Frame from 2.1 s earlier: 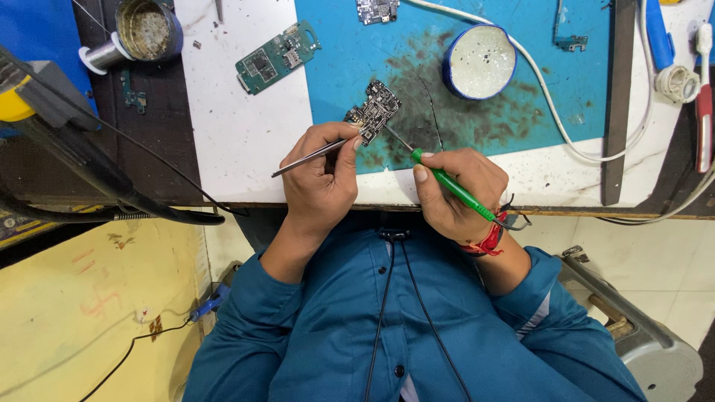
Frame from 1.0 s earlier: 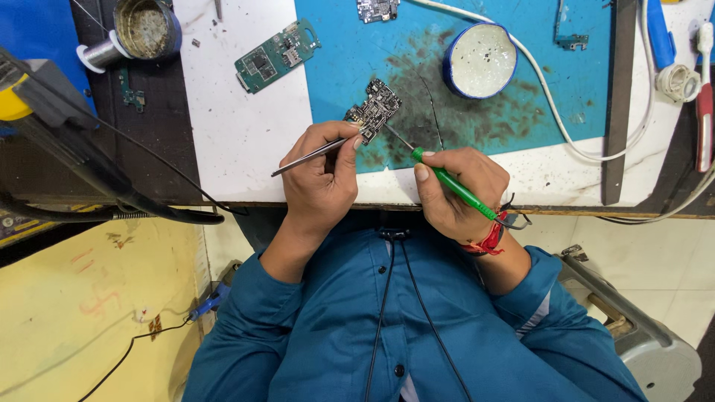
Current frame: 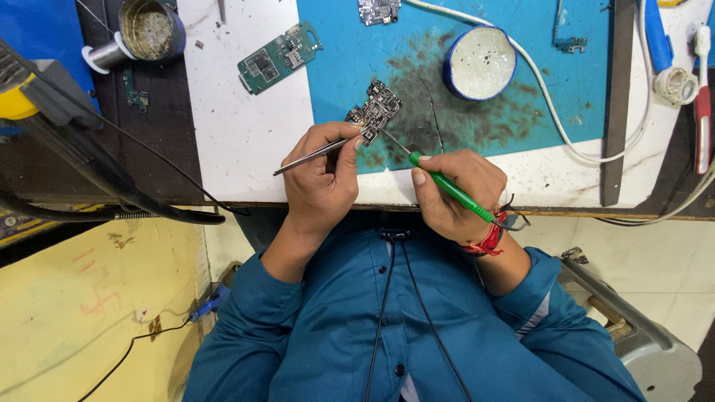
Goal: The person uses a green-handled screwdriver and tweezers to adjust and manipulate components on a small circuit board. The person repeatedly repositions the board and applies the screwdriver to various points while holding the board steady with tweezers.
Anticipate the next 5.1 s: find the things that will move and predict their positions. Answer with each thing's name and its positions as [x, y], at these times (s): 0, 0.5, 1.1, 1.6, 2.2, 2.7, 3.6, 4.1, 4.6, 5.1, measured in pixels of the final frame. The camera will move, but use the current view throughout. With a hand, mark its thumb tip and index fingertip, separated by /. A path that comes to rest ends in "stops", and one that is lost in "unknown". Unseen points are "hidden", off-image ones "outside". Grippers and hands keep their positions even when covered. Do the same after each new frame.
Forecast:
small black circuit board: [375, 111] [375, 110] [375, 112] [380, 118] [383, 140] [389, 143] [394, 127] stops
green-handled screwdriver: [440, 180] [439, 181] [442, 181] [429, 150] [404, 119] [413, 129] [444, 135] [461, 159] [455, 168] [452, 169]
metal tweezers: [317, 153] [317, 154] [317, 153] [280, 152] [272, 158] [273, 156] [315, 154] [325, 157] stops
left hand: [359, 138]/[354, 129] [359, 137]/[354, 128] [358, 136]/[354, 129] [320, 138]/[309, 128] [306, 143]/[297, 133] [309, 140]/[300, 133] [356, 142]/[349, 133] [367, 142]/[362, 135] stops
right hand: [418, 168]/[426, 161] [418, 167]/[425, 161] [423, 169]/[429, 163] [422, 155]/[409, 133] [382, 153]/[388, 107] [393, 161]/[397, 121] [418, 150]/[437, 97] [437, 146]/[447, 139] [427, 153]/[436, 148] [425, 154]/[432, 150]

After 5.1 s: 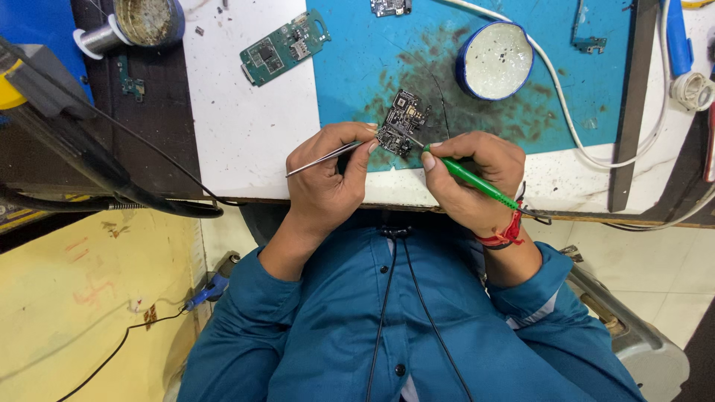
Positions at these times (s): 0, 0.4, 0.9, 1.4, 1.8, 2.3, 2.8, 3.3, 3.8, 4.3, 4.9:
small black circuit board: [402, 122] [402, 121] [402, 122] [402, 122] [403, 121] [403, 121] [401, 121] [391, 134] [354, 151] [346, 114] [347, 101]
green-handled screwdriver: [457, 170] [458, 164] [457, 161] [457, 160] [457, 160] [457, 160] [457, 161] [449, 168] [412, 184] [411, 154] [423, 141]
metal tweezers: [331, 155] [332, 154] [331, 153] [331, 154] [331, 154] [331, 153] [330, 150] [325, 155] [279, 157] [275, 119] [281, 110]
left hand: [374, 140]/[367, 133] [374, 139]/[368, 133] [372, 139]/[367, 133] [374, 140]/[367, 132] [372, 139]/[367, 131] [374, 138]/[367, 132] [371, 138]/[366, 131] [361, 149]/[356, 139] [324, 149]/[319, 139] [321, 111]/[317, 100] [323, 98]/[320, 88]
right hand: [429, 153]/[438, 149] [432, 151]/[441, 145] [432, 148]/[441, 144] [433, 147]/[442, 143] [434, 147]/[442, 142] [434, 146]/[443, 142] [431, 143]/[440, 139] [422, 145]/[431, 137] [388, 165]/[394, 157] [389, 135]/[398, 126] [400, 128]/[410, 119]

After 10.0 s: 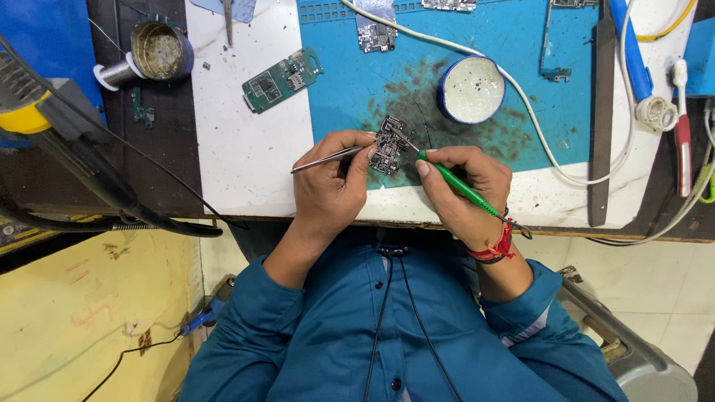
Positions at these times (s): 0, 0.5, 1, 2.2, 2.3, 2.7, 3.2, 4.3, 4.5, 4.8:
small black circuit board: [389, 145] [389, 145] [389, 145] [394, 176] [396, 178] [401, 165] [386, 152] [380, 149] stops
green-handled screwdriver: [447, 175] [446, 173] [446, 178] [425, 178] [428, 183] [431, 174] [454, 207] [449, 208] stops
metal tweezers: [333, 156] [333, 156] [333, 157] [295, 168] [299, 169] [310, 164] [332, 161] [341, 165] stops
left hand: [371, 145]/[369, 138] [371, 145]/[369, 136] [371, 145]/[369, 138] [335, 148]/[322, 140] [338, 148]/[325, 141] [351, 148]/[340, 140] [374, 155]/[371, 148] [380, 159]/[376, 154] stops
right hand: [424, 165]/[431, 157] [424, 164]/[431, 156] [425, 165]/[431, 157] [415, 202]/[417, 172] [415, 204]/[419, 173] [410, 197]/[423, 165] [444, 199]/[449, 188] [434, 196]/[444, 195] stops

